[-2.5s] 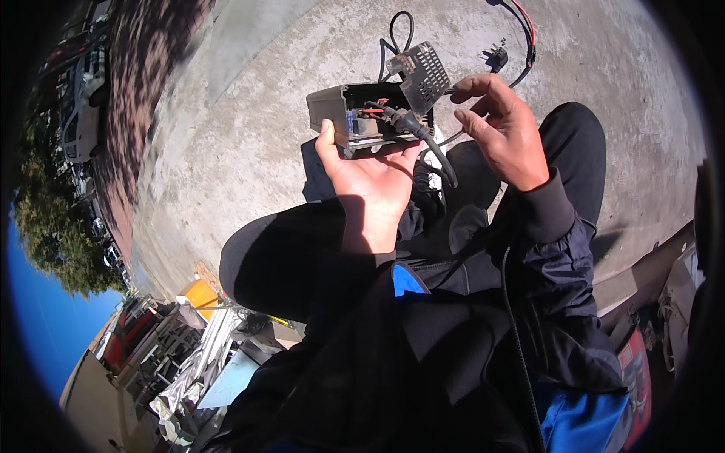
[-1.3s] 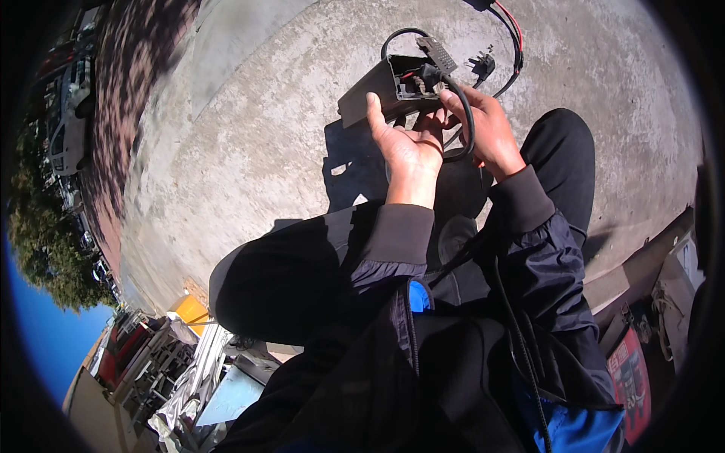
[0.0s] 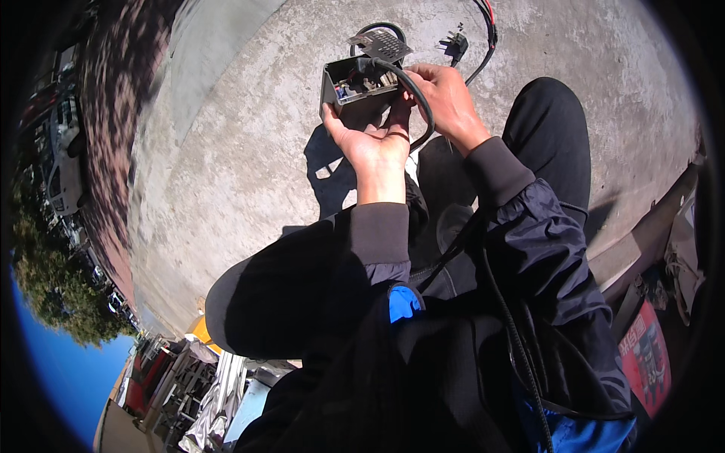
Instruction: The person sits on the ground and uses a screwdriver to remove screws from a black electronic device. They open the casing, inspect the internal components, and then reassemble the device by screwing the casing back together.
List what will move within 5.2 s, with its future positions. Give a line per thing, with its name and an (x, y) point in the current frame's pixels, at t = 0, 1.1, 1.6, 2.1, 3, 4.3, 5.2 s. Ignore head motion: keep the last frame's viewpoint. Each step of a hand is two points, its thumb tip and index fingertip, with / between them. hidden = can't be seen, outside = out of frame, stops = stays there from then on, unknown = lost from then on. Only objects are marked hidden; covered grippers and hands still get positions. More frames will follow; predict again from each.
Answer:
black charger casing with cables: (360, 91) (360, 99) (361, 85) (370, 87) (357, 105) (354, 110) (349, 114)
vented charger end cover: (381, 45) (362, 55) (359, 44) (365, 49) (374, 52) (387, 70) (384, 80)
left hand: (321, 100)/(351, 83) (355, 133)/(362, 100) (361, 113)/(362, 83) (389, 113)/(385, 80) (358, 46)/(369, 51) (369, 53)/(380, 60) (369, 62)/(378, 59)
right hand: (403, 74)/(402, 84) (393, 81)/(392, 81) (467, 62)/(478, 51) (393, 113)/(399, 76) (435, 138)/(401, 125) (415, 154)/(394, 148) (417, 142)/(399, 125)

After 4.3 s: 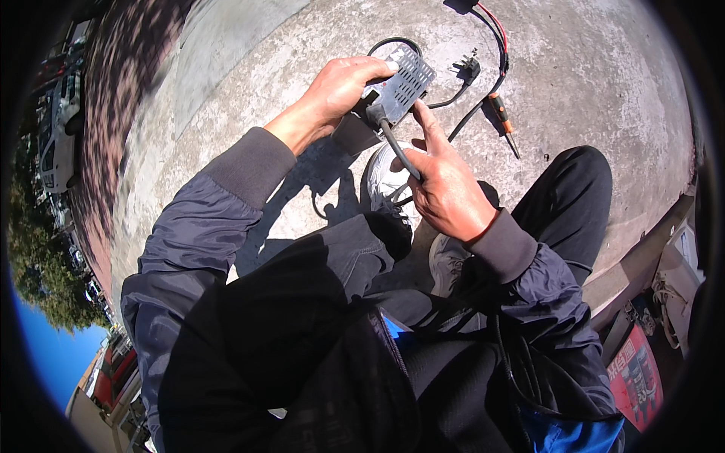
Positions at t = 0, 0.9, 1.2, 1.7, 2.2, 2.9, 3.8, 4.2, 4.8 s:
black charger casing with cables: (365, 122) (359, 126) (357, 126) (356, 125) (352, 121) (377, 116) (371, 108) stops
vented charger end cover: (403, 85) (398, 95) (401, 95) (397, 96) (394, 96) (385, 100) (374, 91) (369, 92) (368, 94)
left hand: (388, 66)/(396, 75) (387, 75)/(394, 75) (392, 77)/(398, 73) (389, 84)/(407, 58) (380, 87)/(407, 59) (335, 143)/(349, 111) (326, 128)/(321, 107) stops
right hand: (422, 173)/(403, 164) (426, 160)/(411, 141) (389, 177)/(402, 148) (387, 177)/(400, 155) (410, 166)/(430, 73) (367, 142)/(416, 76) (355, 128)/(415, 59) (352, 133)/(410, 62) (350, 135)/(405, 66)

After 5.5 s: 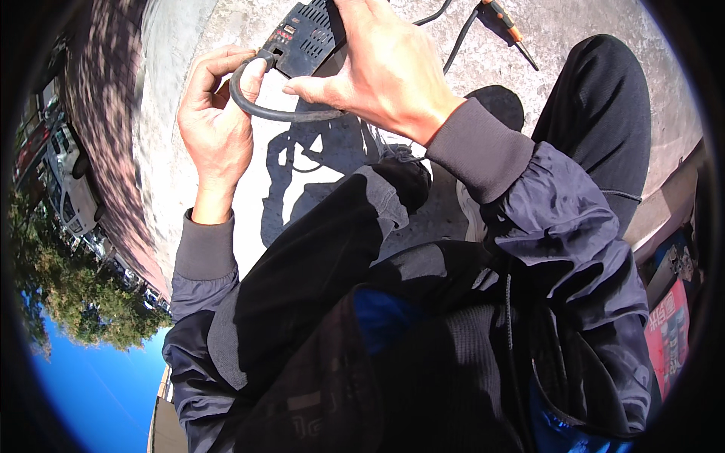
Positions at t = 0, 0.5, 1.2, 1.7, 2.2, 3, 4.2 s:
right hand: (305, 77)/outside (305, 75)/outside (304, 76)/outside (303, 76)/outside (300, 76)/outside (290, 75)/outside (306, 74)/outside

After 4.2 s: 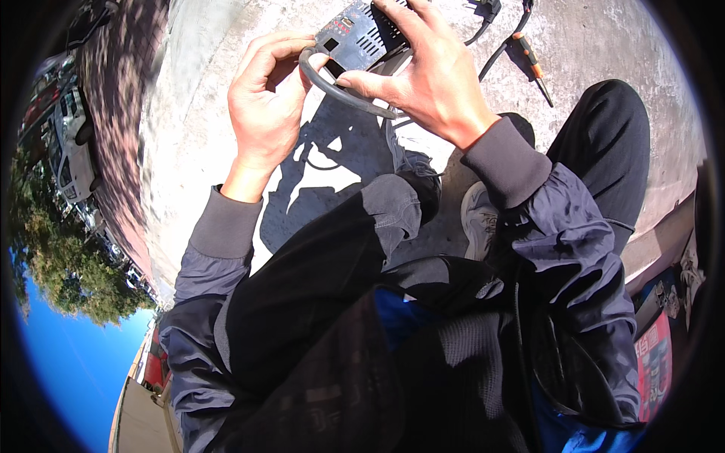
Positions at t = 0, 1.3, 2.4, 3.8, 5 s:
black charger casing with cables: (360, 48) (375, 51) (358, 53) (366, 67) (354, 68)
vented charger end cover: (360, 36) (379, 42) (384, 32) (383, 48) (357, 59)
left hand: (319, 65)/(315, 43) (331, 70)/(334, 48) (372, 98)/(346, 23) (387, 109)/(349, 33) (364, 100)/(329, 43)
right hand: (351, 77)/(387, 1) (361, 85)/(395, 6) (375, 78)/(420, 3) (402, 84)/(410, 14) (405, 68)/(364, 15)

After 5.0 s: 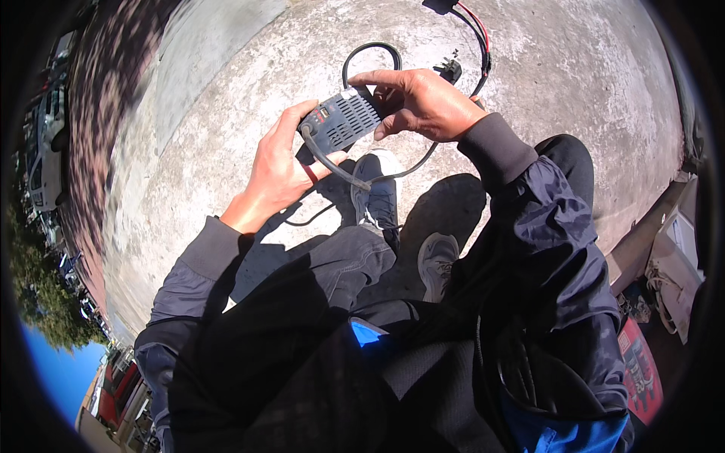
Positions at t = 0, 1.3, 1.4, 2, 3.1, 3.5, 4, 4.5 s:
left hand: (344, 158)/(319, 103) (346, 156)/(323, 106) (347, 155)/(324, 105) (358, 150)/(331, 103) stops
right hand: (381, 131)/(351, 80) (459, 52)/(464, 51) (459, 52)/(465, 51) (362, 76)/(360, 73) (369, 76)/(372, 71) (363, 77)/(371, 70) stops

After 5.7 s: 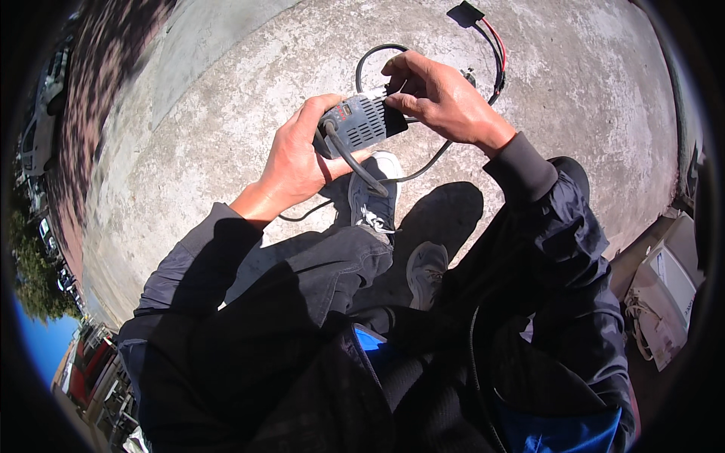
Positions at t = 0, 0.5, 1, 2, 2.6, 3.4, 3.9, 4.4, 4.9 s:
right hand: (387, 95)/(385, 74) (396, 90)/(392, 82) (393, 93)/(392, 85) (389, 88)/(398, 84) (386, 86)/(396, 84) (477, 61)/(479, 62) (485, 76)/(480, 69) (476, 65)/(478, 64) (427, 112)/(419, 115)

